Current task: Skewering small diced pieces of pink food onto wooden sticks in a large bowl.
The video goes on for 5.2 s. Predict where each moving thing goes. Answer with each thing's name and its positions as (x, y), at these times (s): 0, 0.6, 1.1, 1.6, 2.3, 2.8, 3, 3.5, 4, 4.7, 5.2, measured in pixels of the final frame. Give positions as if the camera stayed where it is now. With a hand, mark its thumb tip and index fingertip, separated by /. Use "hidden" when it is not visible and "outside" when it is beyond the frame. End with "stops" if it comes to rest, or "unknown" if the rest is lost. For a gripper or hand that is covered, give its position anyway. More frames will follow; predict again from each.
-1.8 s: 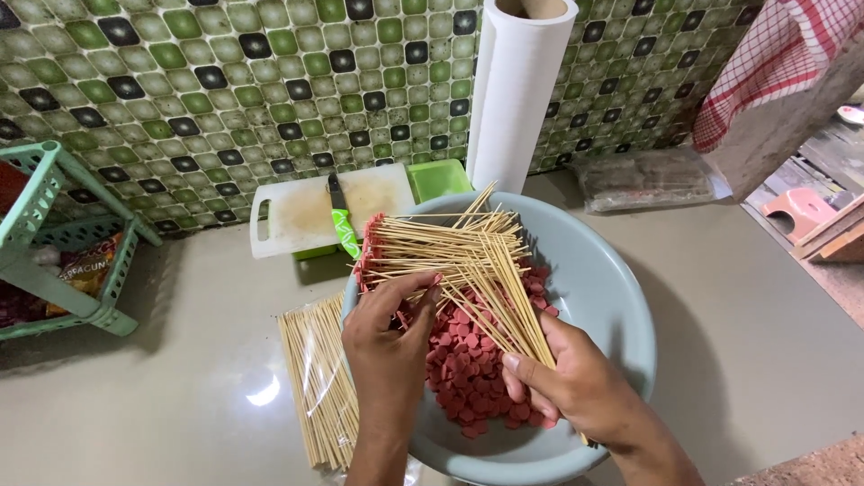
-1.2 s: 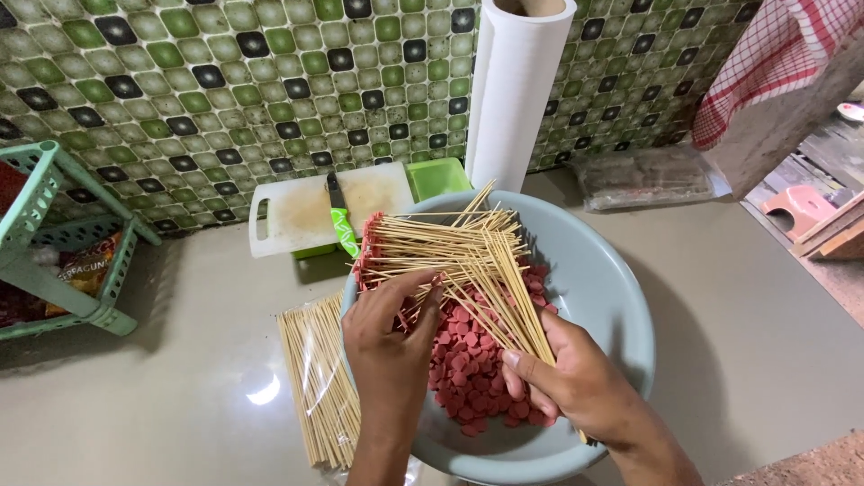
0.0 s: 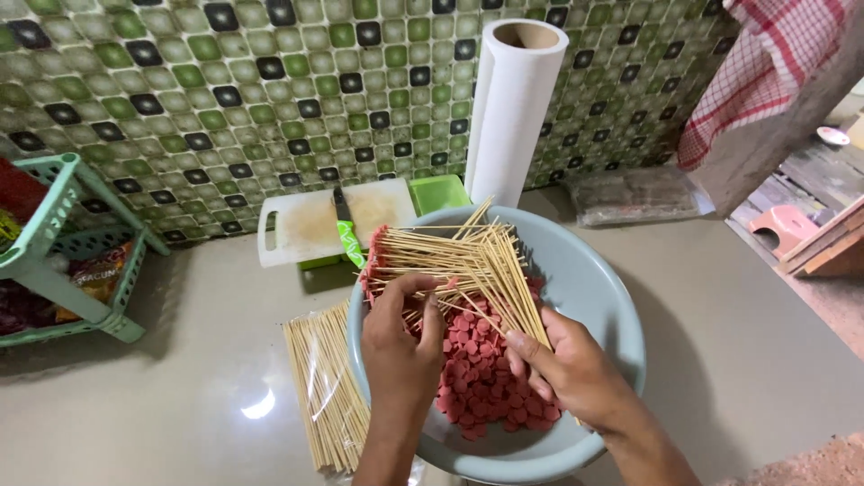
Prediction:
bundle of wooden skewers: (521, 311) (452, 204) (447, 210) (448, 212) (456, 204) (453, 211) (450, 210) (449, 209) (493, 211) (528, 294) (505, 339)
small pink food slice: (451, 283) (399, 216) hidden hidden hidden hidden hidden hidden hidden hidden hidden
left hand: (431, 301)/(434, 289) (461, 330)/(466, 331) (465, 329)/(466, 331) (464, 336)/(467, 330) (463, 336)/(465, 334) (466, 334)/(469, 324) (468, 336)/(461, 338) (462, 327)/(465, 320) (463, 323)/(464, 318) (449, 363)/(464, 362) (440, 371)/(452, 370)
right hand: (511, 335)/(501, 338) (463, 223)/(475, 220) (471, 224)/(461, 224) (480, 221)/(465, 224) (491, 217)/(471, 211) (453, 236)/(469, 233) (455, 235)/(470, 235) (454, 231)/(475, 233) (490, 224)/(485, 198) (528, 325)/(516, 297) (509, 361)/(501, 350)

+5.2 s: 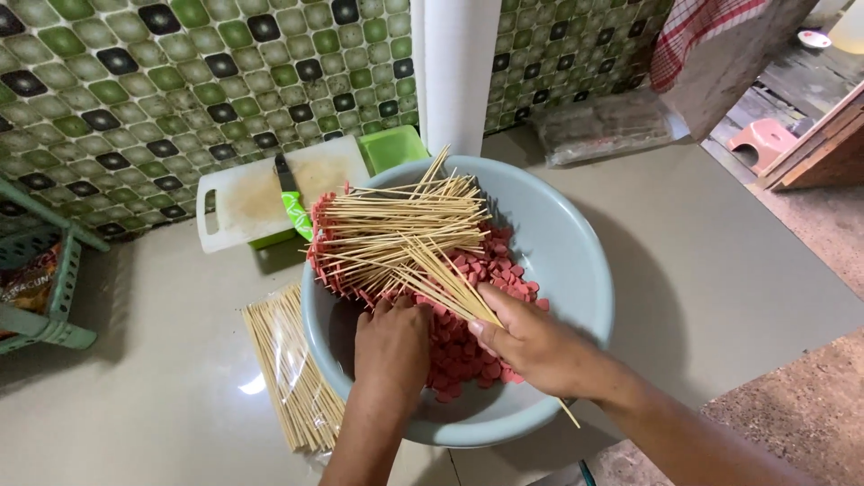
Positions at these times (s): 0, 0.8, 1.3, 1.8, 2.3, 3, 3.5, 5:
bundle of wooden skewers: (466, 300) (461, 289) (457, 292) (457, 293) (445, 230) (448, 281) (417, 263) (431, 255)
small pink food slice: hidden hidden (393, 266) (378, 258) (374, 273) (345, 263) (375, 179) (387, 194)
left hand: (409, 336)/(422, 334) (414, 295)/(404, 295) (395, 268)/(395, 262) (378, 266)/(382, 257) (374, 280)/(377, 272) (343, 266)/(347, 259) (382, 187)/(382, 200) (385, 191)/(399, 188)
right hand: (470, 322)/(465, 311) (467, 316)/(453, 277) (459, 320)/(438, 286) (466, 327)/(444, 308) (427, 248)/(416, 235) (446, 317)/(435, 310) (429, 300)/(451, 322) (444, 300)/(418, 277)

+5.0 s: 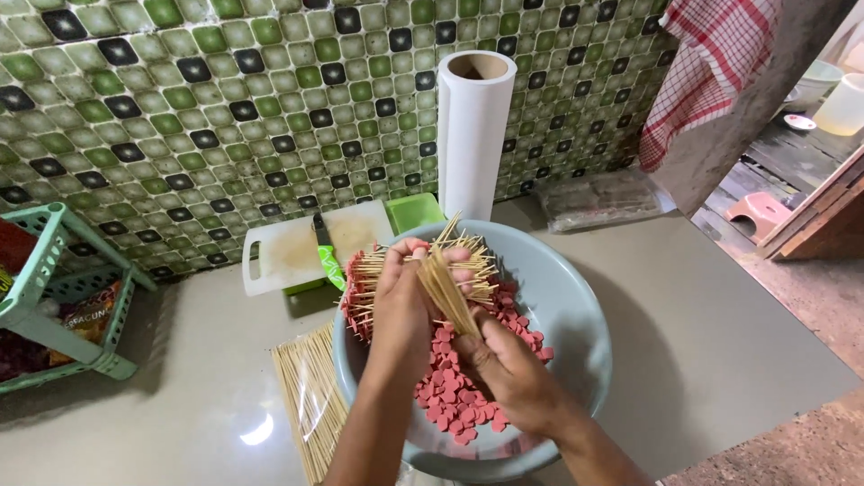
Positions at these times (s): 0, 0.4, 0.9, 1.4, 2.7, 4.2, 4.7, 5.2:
bundle of wooden skewers: (452, 304) (480, 327) (482, 339) (487, 344) (484, 346) (487, 346) (491, 337) (448, 239)
small pink food slice: (419, 252) (414, 292) (407, 298) (410, 301) (412, 304) (420, 304) (432, 305) (398, 241)
left hand: (417, 250)/(429, 248) (414, 299)/(417, 291) (411, 309)/(407, 296) (415, 312)/(409, 297) (416, 317)/(410, 300) (426, 322)/(417, 304) (426, 324)/(417, 303) (427, 367)/(425, 331)
right hand: (462, 342)/(439, 322) (482, 358)/(466, 356) (477, 368)/(459, 332) (476, 371)/(462, 348) (474, 372)/(460, 350) (475, 369)/(465, 358) (481, 359)/(466, 338) (456, 259)/(476, 251)

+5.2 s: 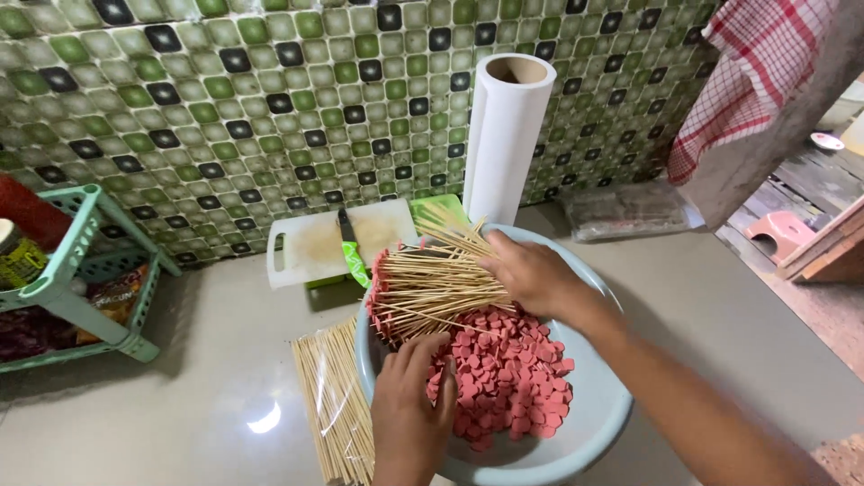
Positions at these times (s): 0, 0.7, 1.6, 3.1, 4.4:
bundle of wooden skewers: (475, 244) (430, 232) (458, 226) (514, 340) (510, 349)
left hand: (449, 373)/(448, 336) (450, 374)/(449, 338) (457, 369)/(454, 343) (452, 402)/(460, 414) (446, 316)/(443, 302)
right hand: (482, 265)/(503, 258) (459, 232)/(454, 240) (478, 242)/(481, 236) (512, 366)/(520, 384) (506, 376)/(506, 377)

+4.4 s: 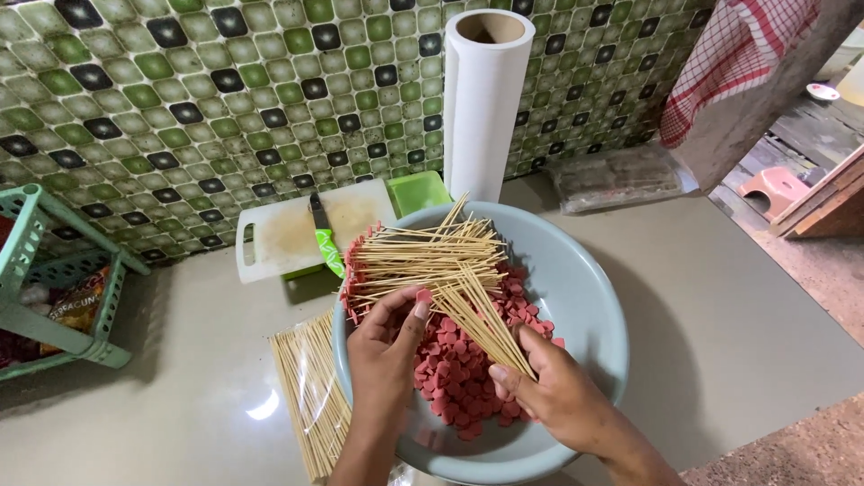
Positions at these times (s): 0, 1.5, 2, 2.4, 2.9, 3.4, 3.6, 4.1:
bundle of wooden skewers: (495, 336) (505, 336) (504, 336) (504, 335) (505, 336) (507, 334) (508, 329) (482, 253)
small pink food slice: (423, 294) (422, 300) (423, 300) (424, 301) (426, 301) (433, 303) (438, 303) hidden
left hand: (424, 306)/(422, 291) (424, 312)/(422, 298) (424, 311)/(422, 298) (425, 315)/(422, 298) (427, 319)/(421, 301) (434, 322)/(434, 306) (435, 324)/(426, 304) (454, 329)/(451, 325)
right hand: (492, 365)/(492, 365) (494, 364)/(483, 352) (493, 364)/(482, 349) (494, 364)/(482, 350) (494, 365)/(483, 350) (495, 363)/(487, 358) (498, 358)/(487, 347) (481, 279)/(494, 296)

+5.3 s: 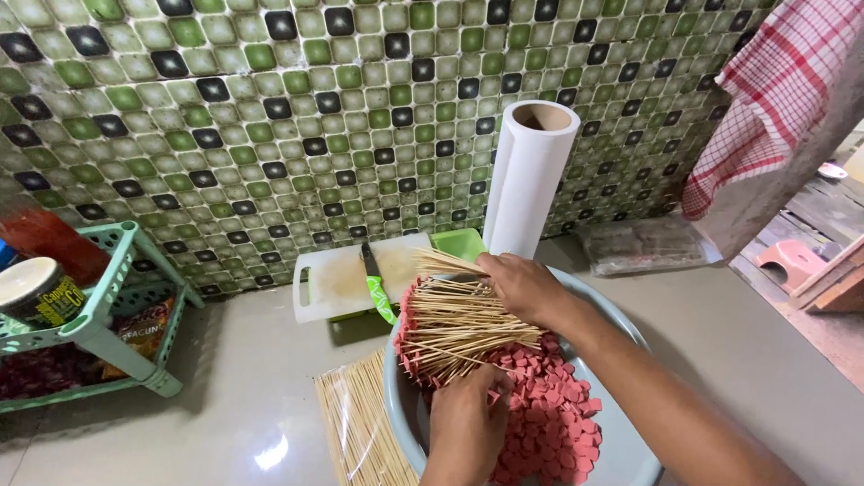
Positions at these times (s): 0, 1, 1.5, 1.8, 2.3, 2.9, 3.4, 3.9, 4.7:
bundle of wooden skewers: (467, 267) (545, 346) (543, 389) (544, 387) (540, 385) (544, 381) (531, 397) stops
small pink food slice: hidden hidden hidden hidden hidden (492, 368) (472, 358) stops
left hand: (496, 403)/(508, 389) (504, 461)/(521, 450) (501, 468)/(505, 476) (497, 467)/(502, 472) outside/(510, 449) (490, 372)/(493, 366) (475, 366)/(469, 355) (479, 366)/(476, 352) (481, 366)/(479, 354)
right hand: (503, 281)/(490, 278) (544, 378)/(547, 394) (544, 421)/(555, 440) (548, 422)/(546, 436) (544, 421)/(555, 437) (547, 419)/(538, 398) (547, 430)/(528, 418) (545, 425)/(551, 442) (548, 427)/(548, 439)

